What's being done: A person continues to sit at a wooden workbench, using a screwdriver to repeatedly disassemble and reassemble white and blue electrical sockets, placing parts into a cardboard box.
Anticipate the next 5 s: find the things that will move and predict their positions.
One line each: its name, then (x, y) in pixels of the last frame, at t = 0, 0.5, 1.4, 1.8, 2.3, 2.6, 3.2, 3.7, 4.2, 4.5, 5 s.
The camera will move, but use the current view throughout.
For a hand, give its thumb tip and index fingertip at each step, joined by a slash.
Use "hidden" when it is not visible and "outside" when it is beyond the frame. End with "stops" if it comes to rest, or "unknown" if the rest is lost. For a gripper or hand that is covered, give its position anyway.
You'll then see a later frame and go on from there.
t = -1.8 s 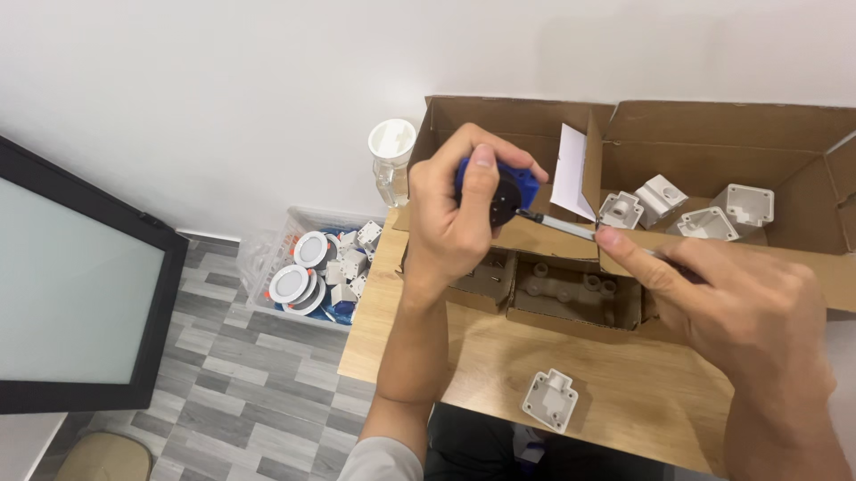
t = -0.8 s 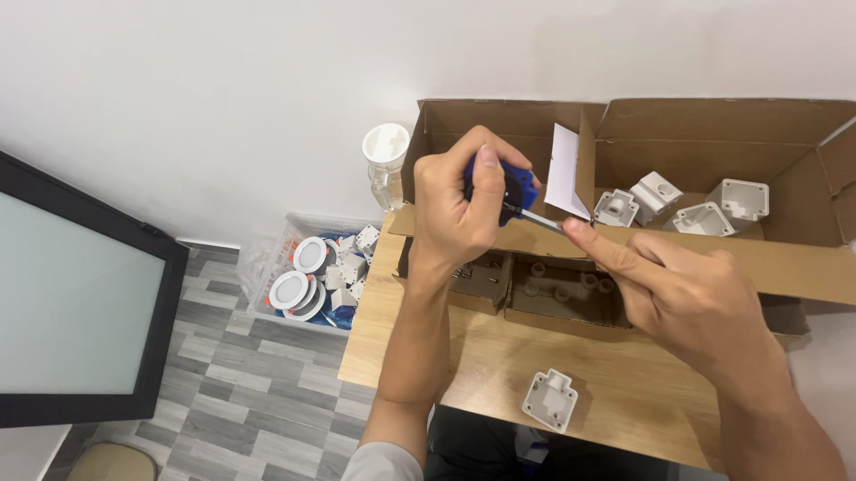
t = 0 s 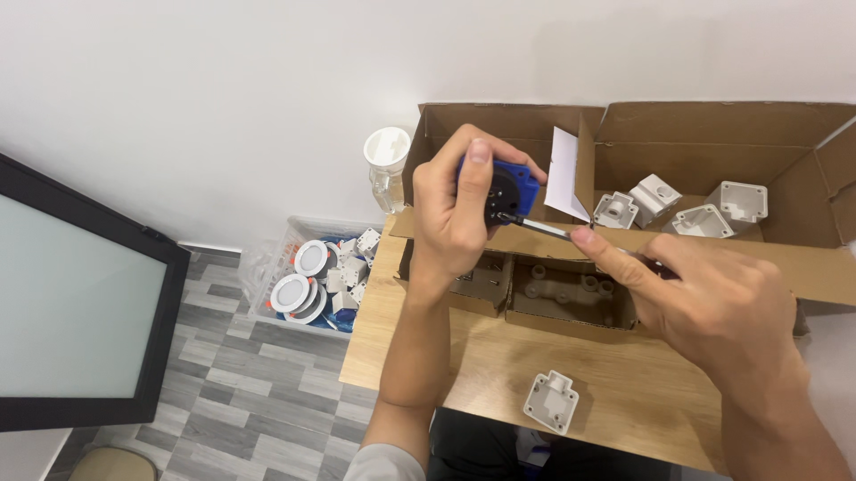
blue and black socket with hinged lid: (506, 191) (514, 186) (510, 176) (490, 158) (530, 174) (565, 188) (541, 179) (598, 205) (612, 240) (611, 239) (607, 233)
screwdriver with red and orange handle: (645, 261) (656, 253) (644, 245) (724, 229) (733, 230) (740, 232) (736, 238) (665, 287) (674, 294) (729, 288) (765, 215)
left hand: (485, 145)/(520, 169) (491, 133)/(527, 170) (481, 145)/(518, 152) (463, 159)/(488, 132) (578, 231)/(525, 111) (610, 227)/(570, 138) (594, 218)/(568, 114) (555, 159)/(658, 162) (586, 179)/(669, 188) (578, 175)/(672, 200) (571, 167)/(671, 188)
right hand: (676, 239)/(579, 235) (657, 224)/(582, 225) (620, 253)/(598, 220) (716, 218)/(705, 194) (717, 213)/(711, 192) (715, 212)/(707, 190) (706, 221)/(708, 196) (598, 268)/(653, 204) (602, 281)/(646, 217) (662, 297)/(666, 228) (727, 209)/(709, 220)

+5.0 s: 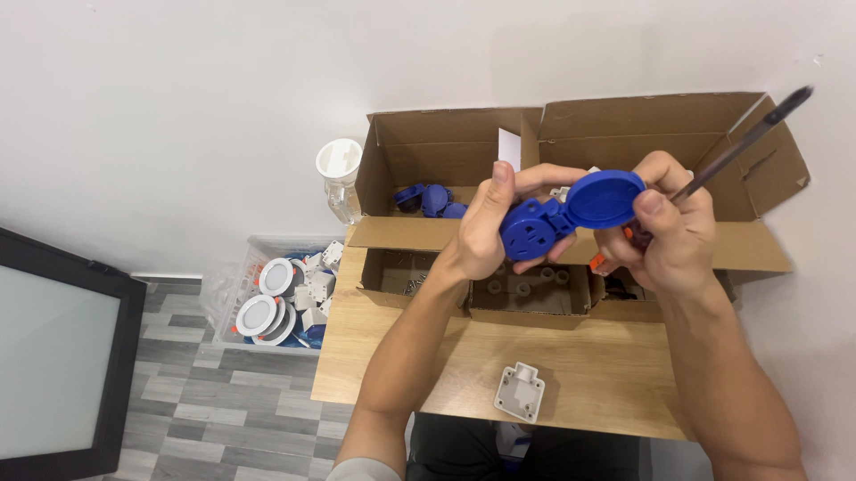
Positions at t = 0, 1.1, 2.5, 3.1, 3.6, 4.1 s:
blue and black socket with hinged lid: (546, 224) (544, 235) (542, 242) (553, 223) (561, 224) (564, 211)
screwdriver with red and orange handle: (679, 196) (686, 265) (601, 302) (636, 288) (651, 272) (644, 268)
left hand: (503, 166)/(598, 178) (506, 170)/(604, 188) (516, 204)/(597, 183) (557, 259)/(554, 180) (546, 239)/(577, 203) (557, 238)/(559, 184)
right hand: (647, 194)/(636, 205) (637, 248)/(657, 244) (533, 273)/(603, 263) (561, 279)/(607, 215) (593, 236)/(603, 198) (618, 224)/(628, 175)

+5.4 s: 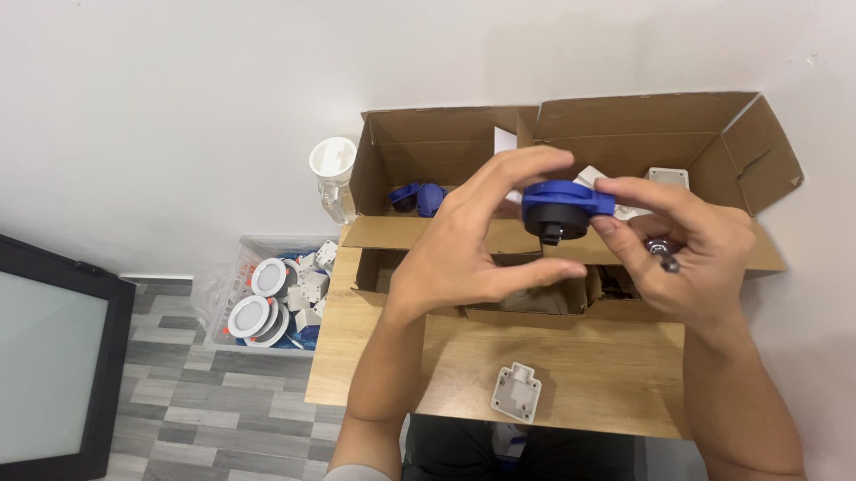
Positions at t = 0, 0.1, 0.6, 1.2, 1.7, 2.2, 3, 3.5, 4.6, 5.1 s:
screwdriver with red and orange handle: (661, 251) (657, 253) (652, 248) (658, 262) (651, 256) (642, 261) (639, 268) (641, 258) (641, 271) (658, 273)
left hand: (579, 272)/(570, 163) (564, 242)/(569, 169) (560, 231)/(575, 184) (565, 240)/(573, 176) (583, 269)/(582, 181) (565, 238)/(577, 166) (568, 238)/(562, 165) (577, 266)/(559, 155) (555, 221)/(561, 166) (548, 235)/(558, 164)
right hand: (598, 215)/(612, 186) (598, 217)/(608, 192) (596, 222)/(610, 175) (593, 231)/(605, 222) (599, 220)/(607, 191) (600, 226)/(613, 163) (588, 236)/(604, 193) (593, 222)/(604, 193) (584, 235)/(599, 219) (608, 232)/(618, 196)

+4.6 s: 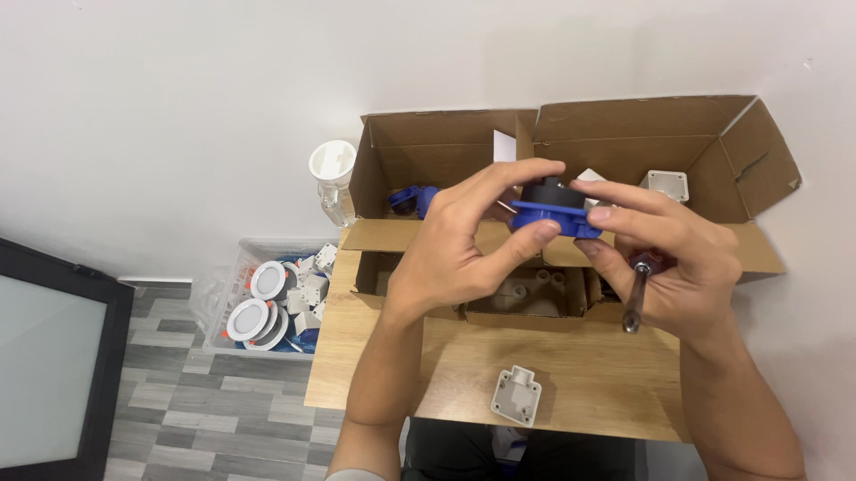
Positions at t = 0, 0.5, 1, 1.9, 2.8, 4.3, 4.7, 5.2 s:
blue and black socket with hinged lid: (552, 210) (552, 210) (471, 182) (396, 144) (417, 156) (447, 199) stops
screwdriver with red and orange handle: (641, 275) (657, 277) (603, 301) (524, 372) (537, 362) (612, 309) (618, 315) (620, 313)
white square socket housing: (516, 397) (516, 397) (516, 397) (505, 397) (513, 374) (571, 255) stops
left hand: (554, 225)/(559, 171) (548, 240)/(557, 169) (522, 204)/(452, 170) (431, 143)/(424, 122) (438, 164)/(427, 137) (534, 263)/(574, 193) (537, 294)/(578, 189) (532, 265)/(572, 185)
right hand: (583, 239)/(598, 223) (607, 236)/(616, 201) (543, 302)/(537, 267) (515, 429)/(497, 366) (534, 397)/(511, 359) (550, 282)/(587, 228) (556, 285)/(602, 247) (570, 285)/(604, 249)

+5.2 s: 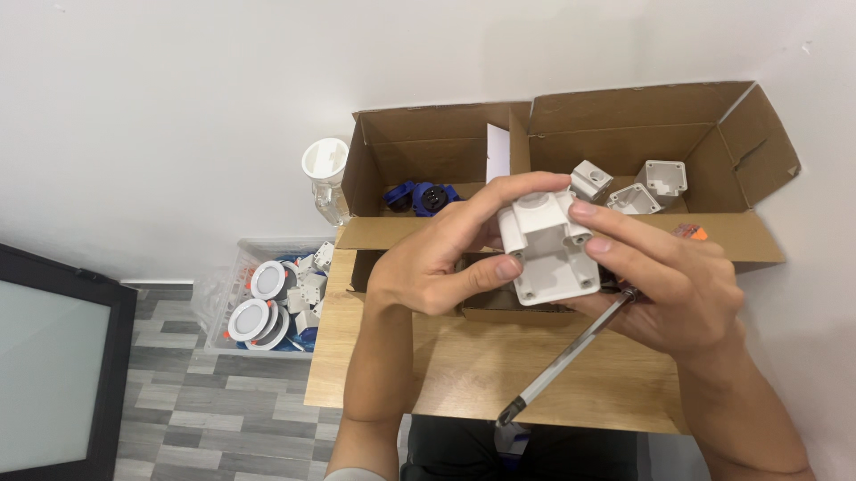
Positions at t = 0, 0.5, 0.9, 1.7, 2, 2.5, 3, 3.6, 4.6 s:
screwdriver with red and orange handle: (613, 309) (615, 307) (605, 305) (600, 291) (598, 295) (588, 286) (590, 301) stops
white square socket housing: (550, 249) (547, 242) (538, 232) (536, 222) stops
left hand: (519, 264)/(560, 180) (529, 295)/(538, 196) (544, 298)/(528, 199) (548, 278)/(552, 200) (549, 279)/(554, 202) (545, 280)/(548, 208) (550, 285)/(550, 207) (550, 277)/(550, 205) (548, 276)/(545, 194)
right hand: (563, 281)/(596, 245) (548, 294)/(614, 241) (540, 279)/(600, 231) (536, 256)/(584, 215) (540, 256)/(581, 216) (538, 252)/(580, 217) (538, 256)/(580, 218) (540, 259)/(577, 220) (536, 255)/(579, 211)

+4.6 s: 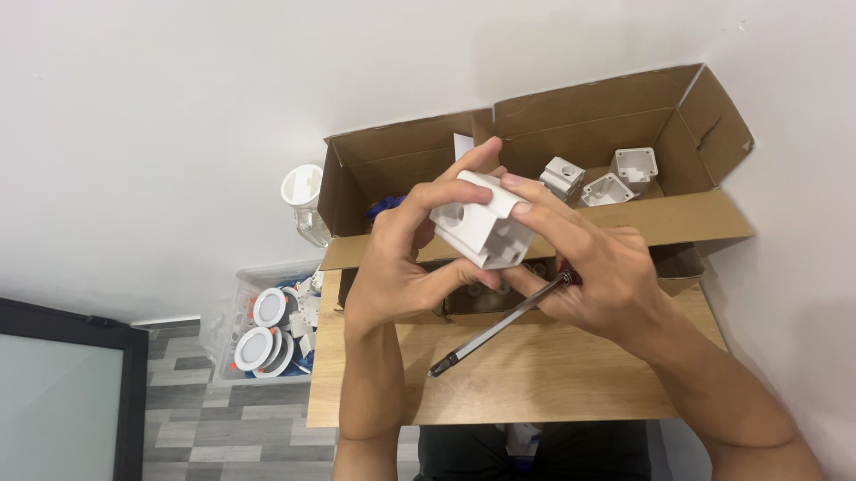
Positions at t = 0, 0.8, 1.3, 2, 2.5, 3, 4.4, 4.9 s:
screwdriver with red and orange handle: (547, 290) (539, 321) (533, 317) (537, 322) (539, 320) (537, 317) (537, 302) (532, 295)
white square socket housing: (486, 222) (501, 232) (499, 227) (499, 229) (497, 228) (498, 227) (499, 223) (496, 219)
left hand: (502, 275)/(485, 198) (502, 278)/(478, 201) (503, 270)/(477, 199) (499, 276)/(475, 202) (497, 271)/(474, 204) (495, 266)/(475, 202) (501, 258)/(480, 199) (496, 252)/(479, 194)
right hand: (494, 256)/(523, 210) (512, 264)/(500, 266) (504, 260)/(490, 267) (503, 267)/(493, 272) (504, 267)/(491, 272) (505, 264)/(490, 269) (528, 242)/(496, 252) (542, 239)/(489, 244)

